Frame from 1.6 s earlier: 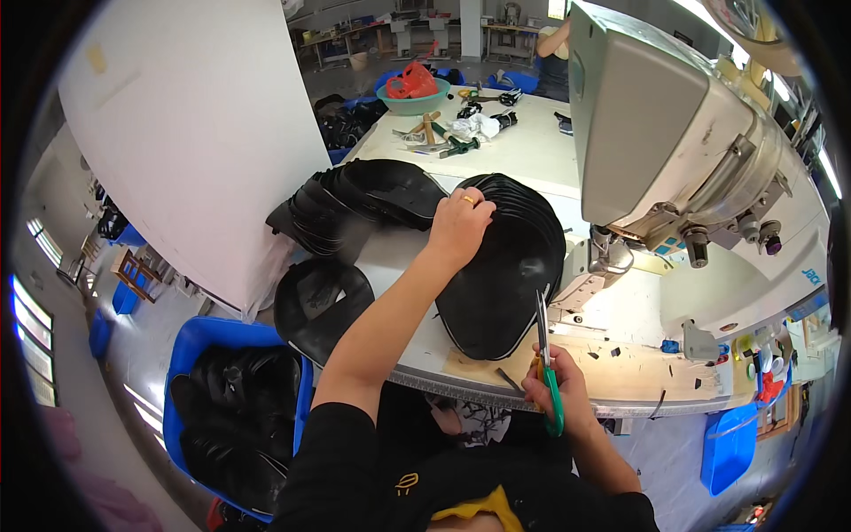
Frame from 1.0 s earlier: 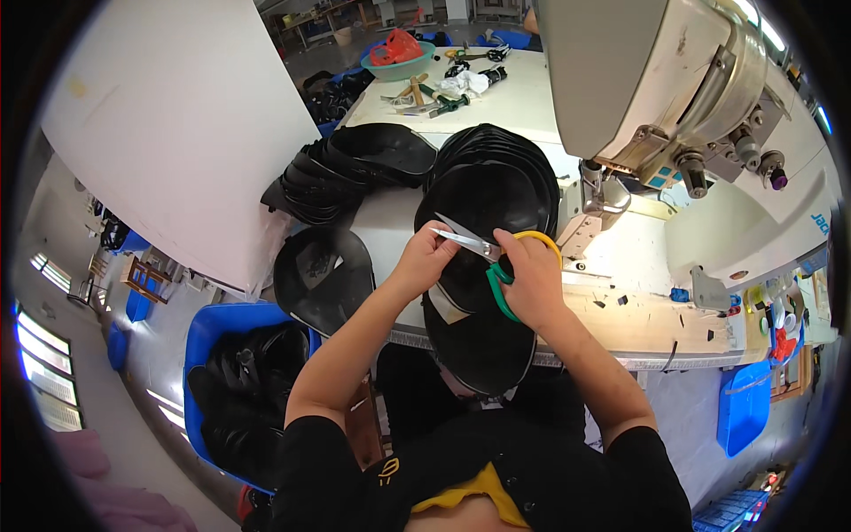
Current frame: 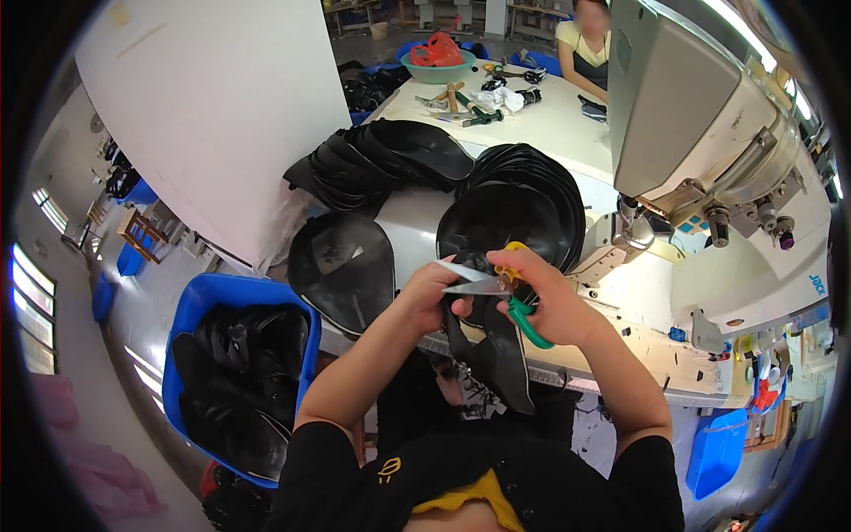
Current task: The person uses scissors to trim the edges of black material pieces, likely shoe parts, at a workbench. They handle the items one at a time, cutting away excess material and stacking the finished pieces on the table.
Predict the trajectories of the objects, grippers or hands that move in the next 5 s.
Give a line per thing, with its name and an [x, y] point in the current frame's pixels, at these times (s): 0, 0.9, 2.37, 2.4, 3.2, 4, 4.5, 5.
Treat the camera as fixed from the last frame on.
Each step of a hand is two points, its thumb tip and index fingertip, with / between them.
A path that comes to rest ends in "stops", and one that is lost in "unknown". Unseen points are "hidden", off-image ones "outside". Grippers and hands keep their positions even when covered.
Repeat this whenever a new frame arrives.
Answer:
scissors with green and yellow handles: [504, 286] [486, 256] [540, 276] [541, 275] [521, 269] [525, 272] [553, 274] [573, 284]
black leather shoe upper: [492, 339] [465, 333] [485, 331] [487, 331] [473, 336] [474, 341] [483, 335] [496, 350]
left hand: [467, 270]/[475, 269] [475, 285]/[473, 285] [471, 280]/[478, 272] [470, 279]/[476, 270] [423, 238]/[426, 233] [435, 304]/[434, 296] [403, 300]/[414, 290] [355, 362]/[352, 349]
right hand: [505, 302]/[492, 255] [483, 285]/[476, 238] [544, 294]/[539, 254] [544, 293]/[541, 253] [523, 289]/[532, 255] [524, 290]/[533, 256] [538, 294]/[554, 260] [551, 294]/[569, 262]

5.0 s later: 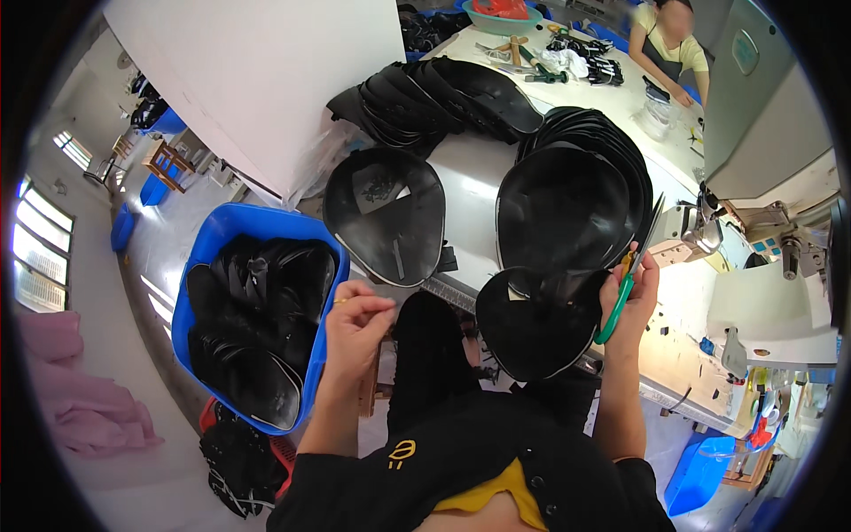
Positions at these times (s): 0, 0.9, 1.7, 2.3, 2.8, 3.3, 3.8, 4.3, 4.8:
scissors with green and yellow handles: [630, 270] [665, 279] [666, 301] [660, 295] [647, 281] [616, 308] [614, 341] [614, 348] [629, 352]
black leather shoe upper: [539, 323] [561, 335] [575, 341] [573, 340] [569, 339] [538, 330] [557, 345] [564, 355] [563, 347]
left hand: [387, 314]/[386, 299] [458, 339]/[470, 334] [473, 349]/[466, 348] [476, 351]/[480, 346] [529, 352]/[548, 296] [521, 291]/[522, 274] [551, 310]/[549, 291] [562, 330]/[565, 310] [541, 298]/[558, 290]
right hand: [606, 275]/[631, 246] [629, 295]/[656, 254] [635, 311]/[665, 271] [630, 304]/[656, 266] [618, 292]/[644, 249] [601, 340]/[620, 286] [602, 370]/[622, 319] [608, 369]/[627, 323] [619, 378]/[640, 329]

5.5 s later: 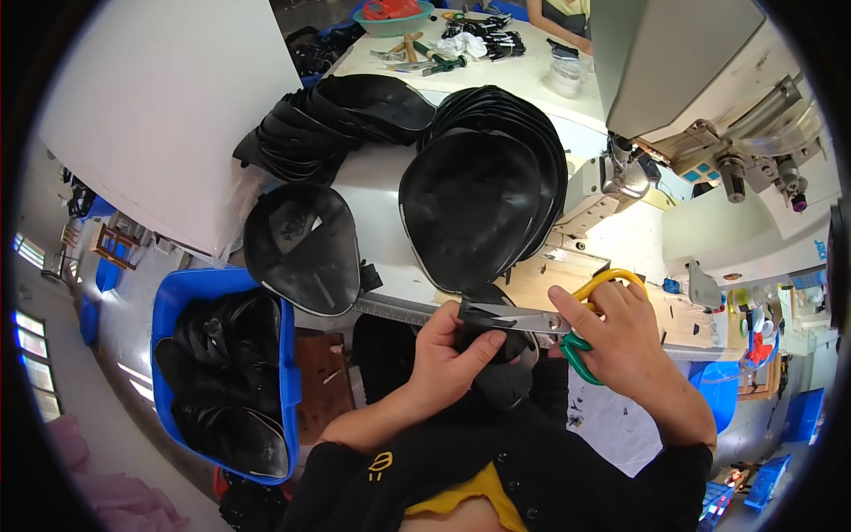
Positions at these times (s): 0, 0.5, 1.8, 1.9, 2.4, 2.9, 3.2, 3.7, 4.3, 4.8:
scissors with green and yellow handles: [555, 323] [552, 327] [523, 336] [527, 336] [534, 334] [512, 315] [541, 290] [407, 241] [526, 274] [530, 259]
black leather shoe upper: [500, 354] [497, 355] [476, 350] [478, 348] [491, 353] [476, 343] [463, 341] [332, 257] [305, 245] [305, 245]
black leather shoe upper: [471, 207] [471, 207] [471, 207] [471, 207] [471, 207] [471, 207] [471, 207] [471, 207] [471, 207] [452, 234]
left hand: [499, 334]/[493, 321] [497, 337]/[496, 324] [446, 319]/[438, 296] [448, 320]/[438, 297] [486, 350]/[483, 322] [453, 319]/[445, 292] [415, 351]/[433, 306] [269, 216]/[261, 212] [393, 172]/[383, 129] [462, 169]/[468, 171]
right hand: [562, 341]/[560, 291] [561, 348]/[560, 295] [518, 377]/[525, 318] [521, 373]/[529, 318] [534, 372]/[536, 312] [518, 349]/[519, 288] [521, 333]/[532, 267] [390, 276]/[384, 239] [502, 301]/[509, 260] [513, 277]/[529, 232]

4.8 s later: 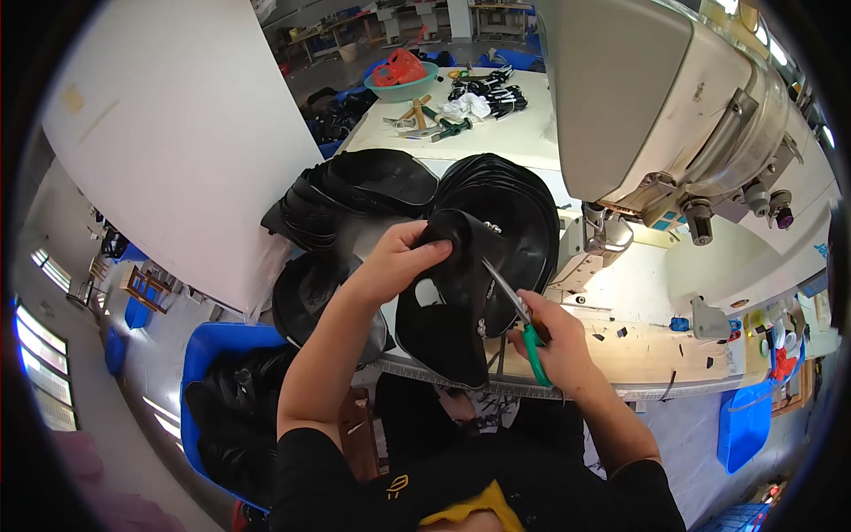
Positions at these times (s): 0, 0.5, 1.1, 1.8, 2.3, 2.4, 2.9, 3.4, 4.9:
scissors with green and yellow handles: [525, 319] [509, 345] [463, 313] [474, 276] [477, 265] [492, 251] [529, 308] [534, 305] [500, 318]
black leather shoe upper: [449, 303] [466, 391] [473, 357] [457, 356] [460, 356] [464, 354] [466, 350] [471, 348] [458, 346]
left hand: [452, 246]/[460, 246] [425, 299]/[444, 314] [436, 262]/[455, 283] [461, 312]/[472, 309] [468, 316]/[477, 313] [463, 311]/[471, 307] [474, 312]/[483, 311] [462, 309]/[458, 302] [351, 352]/[347, 347]
right hand: [510, 337]/[522, 294] [512, 368]/[500, 322] [478, 318]/[438, 288] [468, 303]/[453, 262] [470, 294]/[469, 253] [480, 294]/[483, 247] [535, 334]/[523, 284] [539, 327]/[534, 286] [508, 327]/[499, 298]

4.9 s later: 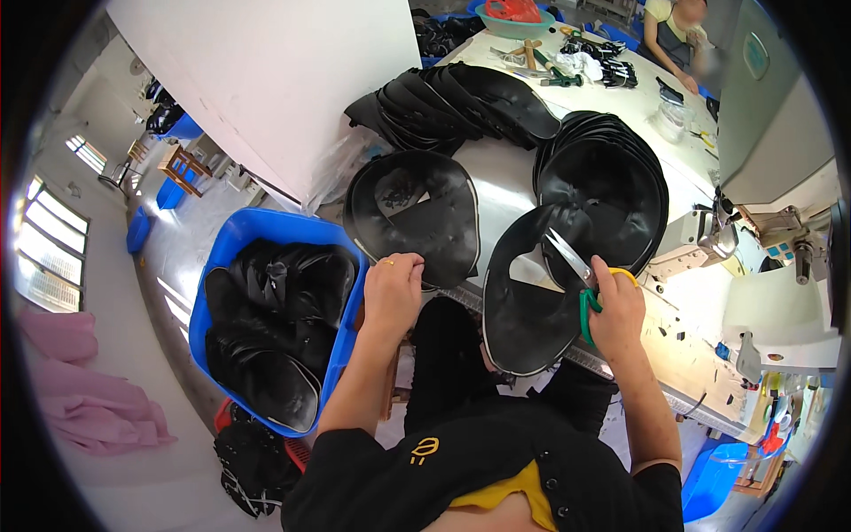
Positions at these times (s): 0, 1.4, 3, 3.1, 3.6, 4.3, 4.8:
scissors with green and yellow handles: [589, 278] [491, 247] [602, 290] [598, 319] [598, 319] [609, 332] [612, 333]
black leather shoe upper: [535, 293] [530, 294] [545, 326] [541, 328] [545, 334] [553, 347] [556, 348]
left hand: [422, 267]/[420, 261] [407, 233]/[408, 227] [523, 283]/[523, 262] [515, 281]/[510, 266] [529, 297]/[522, 276] [543, 324]/[544, 311] [556, 335]/[554, 319]
right hand: [591, 290]/[597, 258] [504, 269]/[505, 233] [588, 315]/[601, 269] [604, 339]/[610, 297] [596, 345]/[608, 297] [608, 353]/[616, 305] [611, 351]/[621, 301]

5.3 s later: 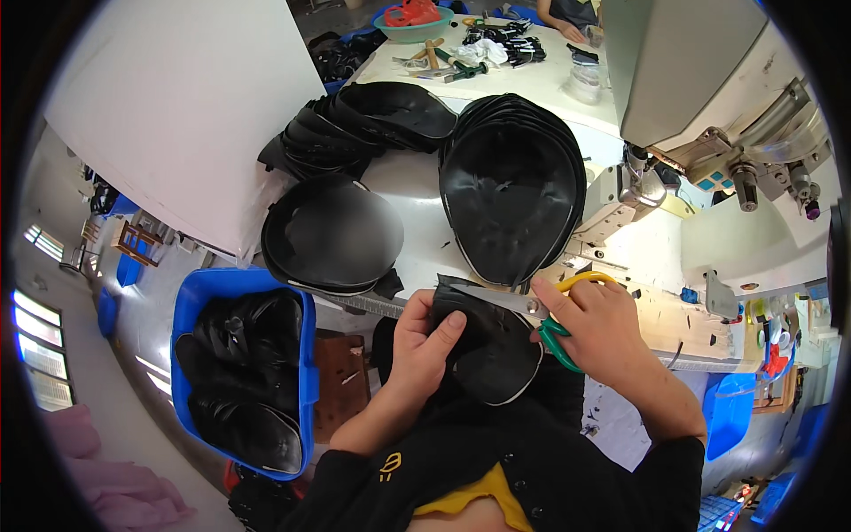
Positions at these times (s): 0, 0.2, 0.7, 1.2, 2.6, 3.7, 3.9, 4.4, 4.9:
scissors with green and yellow handles: [532, 307] [546, 310] [536, 322] [527, 320] [564, 286] [487, 249] [494, 288] [563, 269] [548, 305]
black leather shoe upper: [489, 343] [482, 341] [486, 345] [493, 352] [467, 337] [333, 235] stops
left hand: [459, 314]/[454, 301] [435, 306]/[434, 293] [446, 313]/[444, 299] [478, 334]/[482, 315] [410, 341]/[422, 312] [453, 305]/[463, 276] [455, 313]/[461, 296] [447, 345]/[450, 336] [398, 292]/[393, 291]
right hand: [539, 341]/[540, 283] [539, 355]/[544, 291] [534, 360]/[536, 305] [533, 356]/[529, 298] [537, 326]/[553, 262] [501, 286]/[451, 243] [499, 323]/[466, 276] [547, 294]/[539, 260] [528, 336]/[523, 297]

